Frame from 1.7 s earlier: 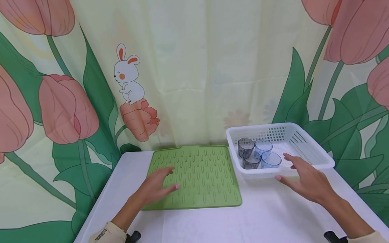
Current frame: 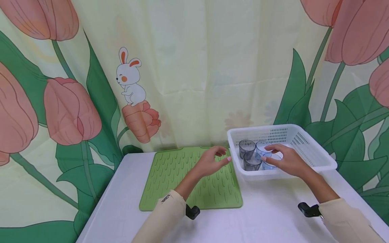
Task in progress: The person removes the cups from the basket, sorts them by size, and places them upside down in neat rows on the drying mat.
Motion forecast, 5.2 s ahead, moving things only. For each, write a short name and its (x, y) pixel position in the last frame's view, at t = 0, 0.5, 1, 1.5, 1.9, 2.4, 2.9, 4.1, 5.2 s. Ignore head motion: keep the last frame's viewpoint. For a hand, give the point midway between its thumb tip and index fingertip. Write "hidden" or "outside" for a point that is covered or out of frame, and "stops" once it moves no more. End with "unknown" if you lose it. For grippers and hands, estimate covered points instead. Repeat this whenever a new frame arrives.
light blue transparent cup: (271, 163) (271, 163) (271, 163) (271, 163) (271, 163) (271, 163) (271, 161) (267, 152) (257, 154)
left hand: (231, 155) (241, 151) (247, 149) (253, 150) (260, 152) (266, 155) (268, 155) (266, 154) (261, 156)
right hand: (267, 154) (264, 153) (262, 156) (268, 156) (272, 159) (274, 163) (273, 162) (271, 150) (262, 151)

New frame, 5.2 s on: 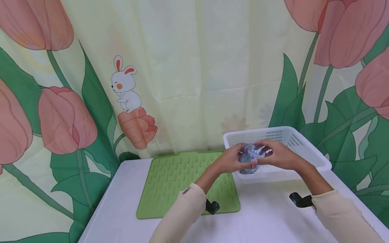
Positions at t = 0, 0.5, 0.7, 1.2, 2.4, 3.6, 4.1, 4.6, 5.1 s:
light blue transparent cup: (252, 156) (245, 157) (243, 159) (238, 163) (225, 165) (220, 168) (215, 171) (213, 173) (213, 174)
left hand: (255, 158) (248, 161) (246, 162) (240, 164) (227, 164) (220, 159) (222, 167) (218, 171) (214, 171)
right hand: (256, 153) (251, 155) (248, 156) (242, 158) (228, 173) (224, 176) (221, 179) stops

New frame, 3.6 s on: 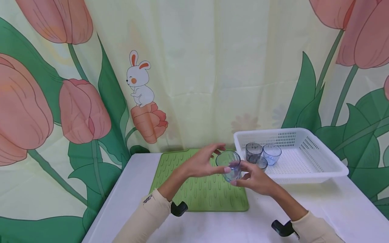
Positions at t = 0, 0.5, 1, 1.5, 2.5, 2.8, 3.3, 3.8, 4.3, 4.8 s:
light blue transparent cup: (230, 167) (225, 169) (223, 171) (223, 172) (220, 169) (219, 170) (217, 172) (216, 170) (216, 167) (216, 166)
left hand: (230, 158) (232, 166) (228, 170) (224, 169) (217, 170) (216, 172) (216, 177) (215, 176) (215, 171) (215, 170)
right hand: (233, 175) (230, 178) (229, 180) (230, 178) (231, 169) (229, 168) (225, 168) (223, 167) stops

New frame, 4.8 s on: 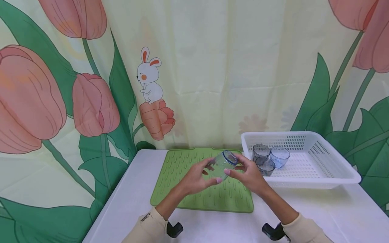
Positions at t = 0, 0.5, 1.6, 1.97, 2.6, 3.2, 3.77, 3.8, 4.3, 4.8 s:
light blue transparent cup: (222, 165) (221, 169) (216, 163) (215, 159) (213, 149) (205, 145) (195, 142) (194, 142) (185, 142) (179, 142)
left hand: (222, 169) (221, 174) (196, 177) (185, 178) (169, 182) (161, 190) (160, 194) stops
right hand: (229, 164) (227, 168) (220, 160) (219, 156) (216, 147) (208, 142) (196, 141) (195, 141) (187, 140) (181, 139)

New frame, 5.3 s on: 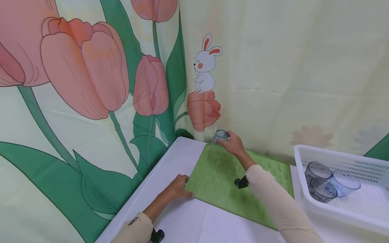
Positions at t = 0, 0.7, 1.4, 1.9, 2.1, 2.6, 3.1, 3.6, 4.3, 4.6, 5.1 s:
light blue transparent cup: (220, 140) (216, 142) (213, 144) stops
right hand: (222, 138) (219, 139) (216, 143) (215, 143) (216, 143) (220, 141) (232, 139) (244, 137) (263, 144) (271, 149) (287, 158)

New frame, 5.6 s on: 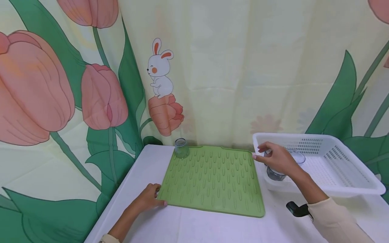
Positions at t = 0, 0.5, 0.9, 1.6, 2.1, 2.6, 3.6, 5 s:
gray transparent cup: (275, 175) (275, 175) (275, 175) (275, 175) (275, 175) (275, 175) (279, 170) (281, 163)
left hand: (165, 196) (165, 194) (168, 188) (188, 180) (206, 171) (228, 163) (261, 160) (262, 161)
right hand: (259, 153) (270, 160) (280, 164) (287, 167) (287, 168) (286, 169) (284, 172) (283, 163)

